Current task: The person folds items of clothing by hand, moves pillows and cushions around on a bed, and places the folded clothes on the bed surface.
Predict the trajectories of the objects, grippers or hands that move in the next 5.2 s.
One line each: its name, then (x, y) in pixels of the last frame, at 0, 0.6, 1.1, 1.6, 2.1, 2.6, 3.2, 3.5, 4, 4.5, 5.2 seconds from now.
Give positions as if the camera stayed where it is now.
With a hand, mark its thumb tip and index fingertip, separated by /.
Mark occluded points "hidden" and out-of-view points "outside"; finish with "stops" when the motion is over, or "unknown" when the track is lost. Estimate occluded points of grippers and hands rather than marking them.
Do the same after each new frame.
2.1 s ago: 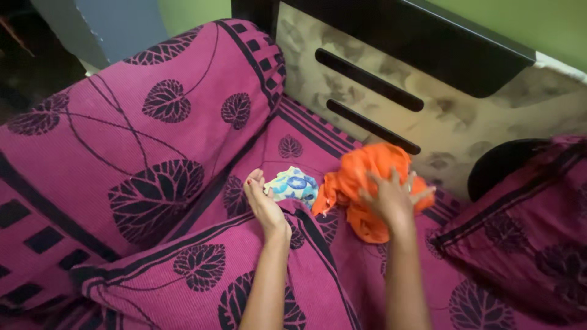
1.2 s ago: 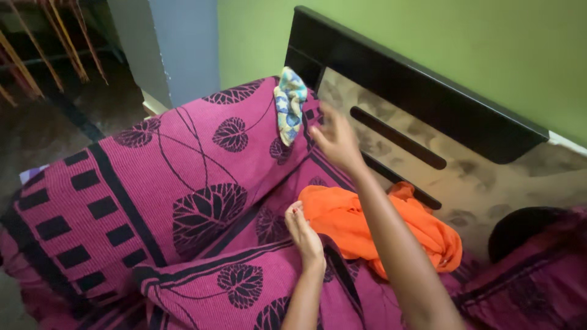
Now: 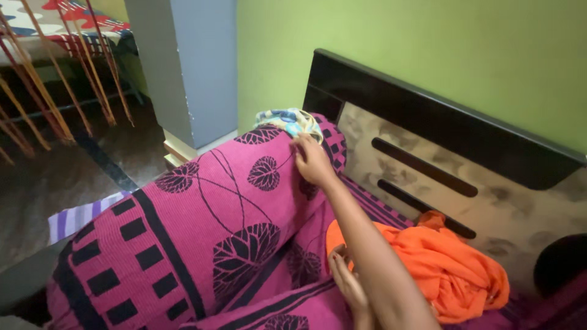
small blue star-patterned cloth: (290, 123) (302, 134) stops
orange garment: (431, 268) (414, 249) (338, 257) (437, 270) outside outside stops
magenta leaf-print cushion: (284, 314) (284, 327) outside outside outside outside (389, 309) outside outside outside outside
left hand: (342, 256)/(343, 246) (336, 257)/(338, 253) (358, 273)/(355, 265) (372, 260)/(372, 257) (387, 277)/(386, 272) outside outside/(271, 303) outside/(336, 323) outside outside (355, 263)/(361, 275)
right hand: (303, 159)/(293, 144) (424, 259)/(447, 243) (341, 269)/(332, 257) (416, 310)/(418, 296) outside outside outside outside outside outside outside

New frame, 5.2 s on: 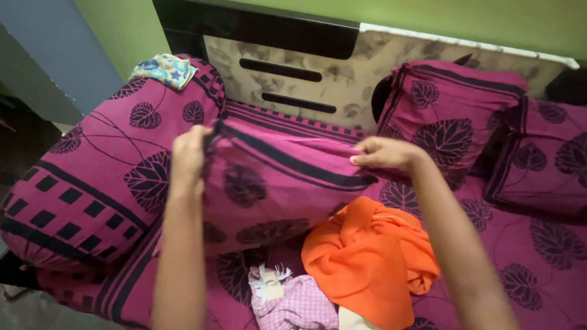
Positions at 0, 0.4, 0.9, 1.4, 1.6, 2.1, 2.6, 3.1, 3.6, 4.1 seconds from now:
magenta leaf-print cushion: (275, 188) (271, 190) (296, 203) (288, 214) (284, 207) (306, 99) (310, 111) (293, 102) stops
left hand: (207, 126)/(217, 134) (170, 133)/(181, 136) (211, 164)/(213, 170) (199, 194)/(203, 187) (199, 198)/(209, 191) (246, 156)/(251, 146) (295, 188)/(284, 179) (293, 187)/(284, 179) (278, 181)/(284, 179) (266, 172)/(281, 170)
right hand: (348, 162)/(348, 168) (358, 139)/(353, 149) (364, 161)/(359, 160) (376, 196)/(368, 181) (375, 177)/(369, 172) (387, 70)/(376, 79) (381, 72)/(372, 79) (366, 86)/(354, 88) (346, 134)/(352, 130) (357, 137)/(357, 139)

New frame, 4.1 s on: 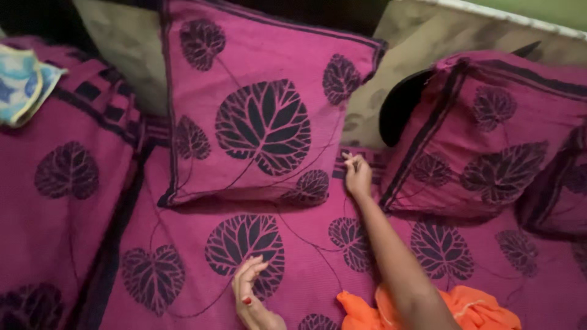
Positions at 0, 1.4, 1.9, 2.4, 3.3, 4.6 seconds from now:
orange garment: (440, 312) (440, 312) outside (382, 219) outside outside
pink checked towel with cream fringe: outside outside outside outside outside (418, 296)
left hand: (243, 297)/(264, 265) outside outside outside outside outside
right hand: (349, 160)/(349, 162) outside/(435, 314) outside/(397, 315) (351, 250)/(370, 232) outside outside/(421, 301)

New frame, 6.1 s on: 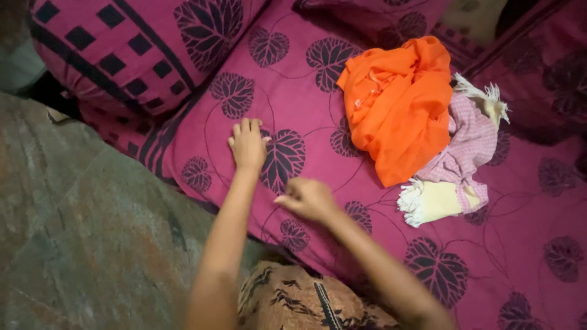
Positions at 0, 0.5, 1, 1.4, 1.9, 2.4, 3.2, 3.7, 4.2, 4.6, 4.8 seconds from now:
orange garment: (399, 105) (399, 105) (388, 82) (280, 141) (287, 142) (289, 33) (330, 59) (355, 135) (361, 126) (360, 116) (362, 118)
left hand: (267, 138)/(258, 123) (268, 136)/(252, 123) (253, 139)/(246, 126) (249, 142)/(232, 126) (256, 128)/(253, 119) (231, 135)/(212, 120) (127, 222)/(140, 175) (327, 164)/(332, 151) (330, 166)/(324, 138) (329, 168)/(322, 136) (331, 172)/(326, 141)
right hand: (281, 203)/(296, 196) (250, 216)/(258, 214) (358, 109)/(375, 92) (280, 155)/(274, 148) (286, 154)/(294, 129) (291, 42)/(303, 25) (331, 94)/(341, 73) (370, 155)/(378, 140) (346, 172)/(366, 150) (346, 173)/(371, 150) (347, 171)/(372, 147)

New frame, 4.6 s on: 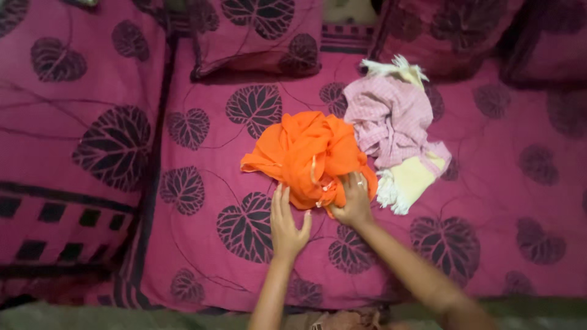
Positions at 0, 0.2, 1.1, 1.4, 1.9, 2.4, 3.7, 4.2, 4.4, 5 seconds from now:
orange garment: (310, 158) (312, 158) (327, 160) (324, 144) stops
pink checked towel with cream fringe: (393, 126) (393, 126) (432, 128) (568, 185) (447, 234) hidden outside outside hidden outside
left hand: (308, 211)/(286, 186) (312, 213)/(293, 189) (316, 214)/(309, 195) (318, 209)/(305, 197) (372, 291)/(373, 263) outside outside outside unknown
right hand: (327, 202)/(338, 171) (326, 200)/(339, 168) (465, 167)/(462, 145) outside outside unknown

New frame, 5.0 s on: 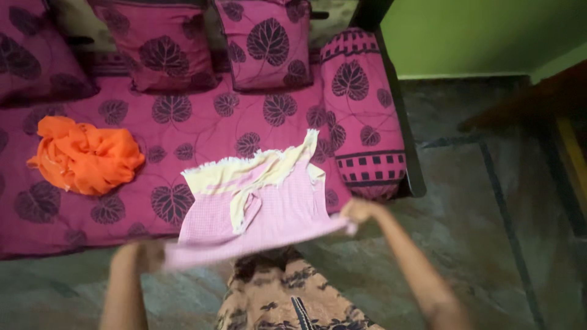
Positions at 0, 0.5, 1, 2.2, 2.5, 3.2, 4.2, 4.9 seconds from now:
pink checked towel with cream fringe: (257, 209) (238, 148) (195, 224) outside outside (115, 262) (152, 278) (69, 271)
left hand: (167, 239)/(158, 248) (37, 138)/(44, 143) (22, 207)/(32, 207) (15, 297)/(40, 284) (162, 300)/(177, 289) (127, 270)/(120, 253) (126, 233)/(128, 232) (53, 227)/(91, 228)
right hand: (341, 208)/(336, 211) (423, 121)/(416, 115) (372, 198)/(365, 193) outside outside (95, 222)/(99, 214) (188, 273)/(192, 275) (68, 254)/(84, 225)

